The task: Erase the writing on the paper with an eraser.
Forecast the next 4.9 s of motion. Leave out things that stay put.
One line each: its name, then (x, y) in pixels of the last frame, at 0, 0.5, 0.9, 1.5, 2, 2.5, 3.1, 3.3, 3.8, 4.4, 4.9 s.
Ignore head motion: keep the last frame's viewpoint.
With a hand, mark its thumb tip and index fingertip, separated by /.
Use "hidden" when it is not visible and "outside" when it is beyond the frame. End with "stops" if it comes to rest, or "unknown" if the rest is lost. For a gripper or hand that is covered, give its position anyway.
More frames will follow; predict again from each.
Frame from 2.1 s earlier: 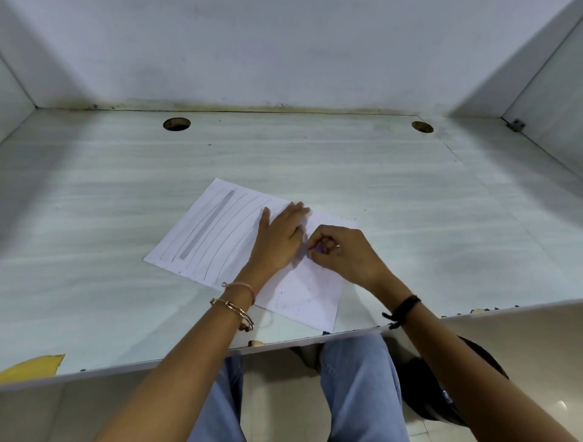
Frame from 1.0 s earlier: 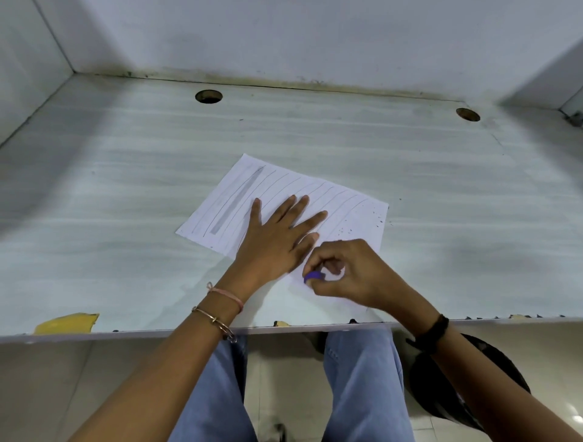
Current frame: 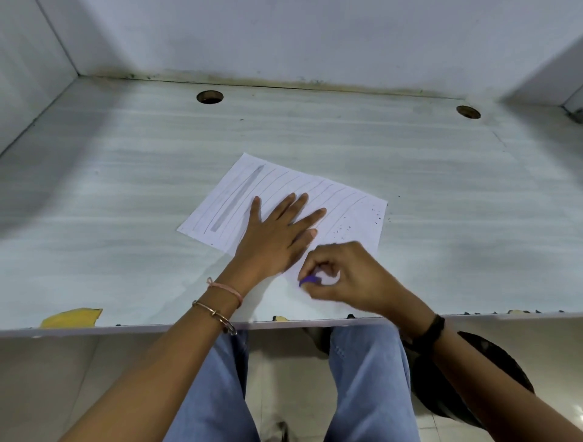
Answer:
small purple eraser: (310, 281) (326, 247) (331, 236) (324, 244) (327, 235) (339, 218) (338, 218) (319, 246) (338, 215) (345, 229) (351, 218)
left hand: (311, 228)/(322, 203) (311, 228)/(322, 204) (311, 227)/(322, 203) (311, 228)/(323, 204) (311, 226)/(323, 205) (311, 227)/(324, 205) (309, 227)/(323, 206) (309, 227)/(323, 207) (310, 226)/(324, 205) (329, 223)/(340, 212) (324, 221)/(340, 200)
right hand: (310, 289)/(304, 285) (325, 256)/(322, 252) (330, 244)/(328, 241) (323, 252)/(320, 249) (325, 241)/(323, 241) (336, 226)/(333, 225) (333, 226)/(331, 225) (320, 251)/(319, 251) (335, 221)/(334, 221) (347, 234)/(343, 229) (352, 224)/(348, 222)

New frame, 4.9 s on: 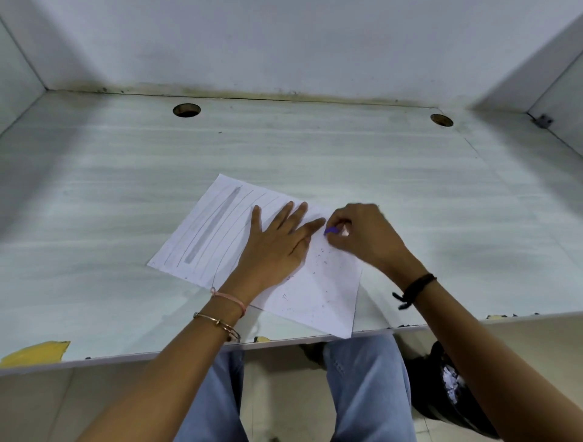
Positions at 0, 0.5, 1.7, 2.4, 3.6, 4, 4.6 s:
small purple eraser: (332, 231) (333, 227) (349, 222) (347, 222) (355, 213) (318, 242) (298, 254)
left hand: (305, 234)/(321, 213) (307, 234)/(321, 212) (332, 242)/(330, 216) (336, 250)/(331, 210) (336, 250)/(330, 209) (304, 213)/(313, 201) (282, 240)/(296, 217)
right hand: (333, 237)/(328, 235) (332, 234)/(330, 233) (347, 227)/(345, 227) (342, 229)/(341, 229) (348, 222)/(348, 221) (315, 248)/(315, 246) (292, 262)/(292, 259)

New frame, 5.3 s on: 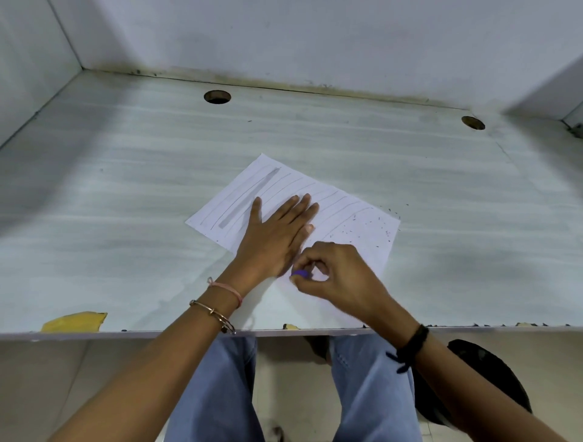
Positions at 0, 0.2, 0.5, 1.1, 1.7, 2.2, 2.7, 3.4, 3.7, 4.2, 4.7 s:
white paper sheet with pencil lines: (301, 230) (300, 229) (300, 229) (301, 230) (327, 230) (337, 230) stops
small purple eraser: (301, 273) (320, 242) (323, 237) (307, 265) (385, 225) (359, 233) (371, 225) (360, 246) (358, 250) (376, 229) (357, 247)
left hand: (306, 225)/(315, 199) (307, 223)/(314, 198) (306, 223)/(314, 198) (309, 224)/(315, 199) (338, 225)/(346, 200) (347, 219)/(348, 200) (342, 216)/(351, 195) (350, 223)/(363, 201) (351, 223)/(362, 202) (352, 221)/(362, 202) (349, 225)/(362, 203)
right hand: (295, 281)/(296, 280) (312, 248)/(313, 247) (316, 242)/(317, 241) (301, 270)/(303, 268) (379, 230)/(379, 228) (358, 239)/(355, 235) (368, 231)/(367, 229) (358, 252)/(359, 251) (357, 259)/(358, 258) (374, 234)/(375, 234) (357, 254)/(355, 253)

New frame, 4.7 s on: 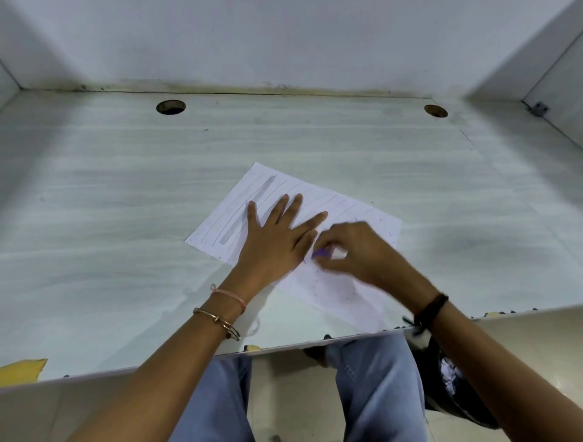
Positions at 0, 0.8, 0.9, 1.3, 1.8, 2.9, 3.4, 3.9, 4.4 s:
small purple eraser: (320, 253) (342, 235) (341, 238) (337, 249) (328, 250) (355, 219) (344, 231) (363, 207) (357, 214)
left hand: (312, 230)/(323, 206) (314, 226)/(323, 209) (316, 224)/(321, 213) (323, 223)/(334, 207) (325, 224)/(339, 202) (325, 224)/(339, 203) (326, 225)/(338, 203) (330, 221)/(339, 204) (352, 241)/(344, 200)
right hand: (320, 261)/(318, 259) (339, 240)/(338, 237) (337, 242)/(335, 239) (332, 250)/(329, 247) (330, 257)/(324, 250) (354, 224)/(352, 223) (344, 237)/(342, 236) (362, 215)/(359, 215) (353, 221)/(351, 221)

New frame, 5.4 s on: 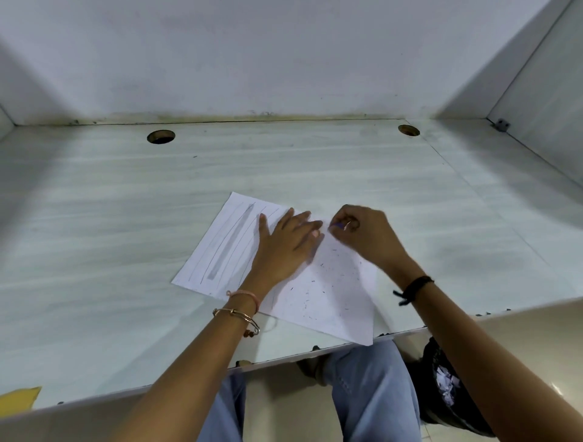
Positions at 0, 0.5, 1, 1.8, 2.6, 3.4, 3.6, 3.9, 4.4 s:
small purple eraser: (338, 226) (307, 260) (286, 306) (285, 304) (297, 275) (301, 262) (284, 306) (305, 259) (298, 269)
left hand: (315, 228)/(322, 220) (282, 249)/(293, 232) (286, 252)/(294, 228) stops
right hand: (336, 231)/(334, 230) (308, 267)/(300, 261) (284, 314)/(280, 311) (286, 312)/(281, 310) (294, 285)/(292, 282) (298, 269)/(297, 267) (284, 315)/(281, 312) (302, 266)/(301, 265) (298, 276)/(297, 275)

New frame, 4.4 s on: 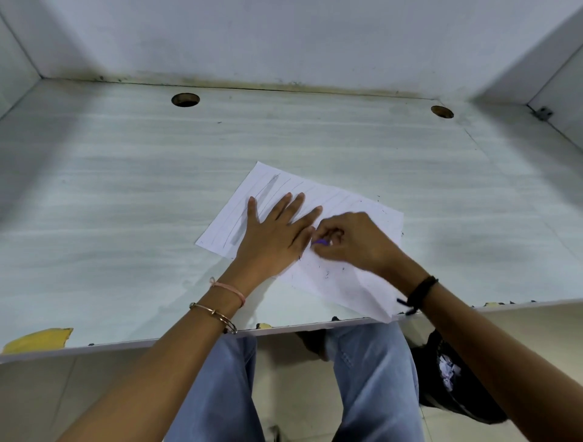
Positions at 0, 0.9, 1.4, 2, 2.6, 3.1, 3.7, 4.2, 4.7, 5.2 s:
small purple eraser: (321, 242) (326, 233) (312, 257) (335, 218) (315, 255) (309, 269) (353, 227) (341, 223) (337, 226) (337, 221)
left hand: (309, 226)/(319, 202) (309, 225)/(319, 201) (310, 228)/(319, 203) (310, 224)/(319, 201) (310, 226)/(320, 202) (310, 228)/(320, 202) (320, 229)/(320, 212) (348, 242)/(336, 197) stops
right hand: (320, 249)/(320, 248) (326, 239)/(326, 241) (313, 265)/(313, 263) (332, 224)/(332, 225) (313, 261)/(313, 261) (306, 275)/(306, 272) (349, 232)/(345, 230) (340, 230)/(336, 225) stops

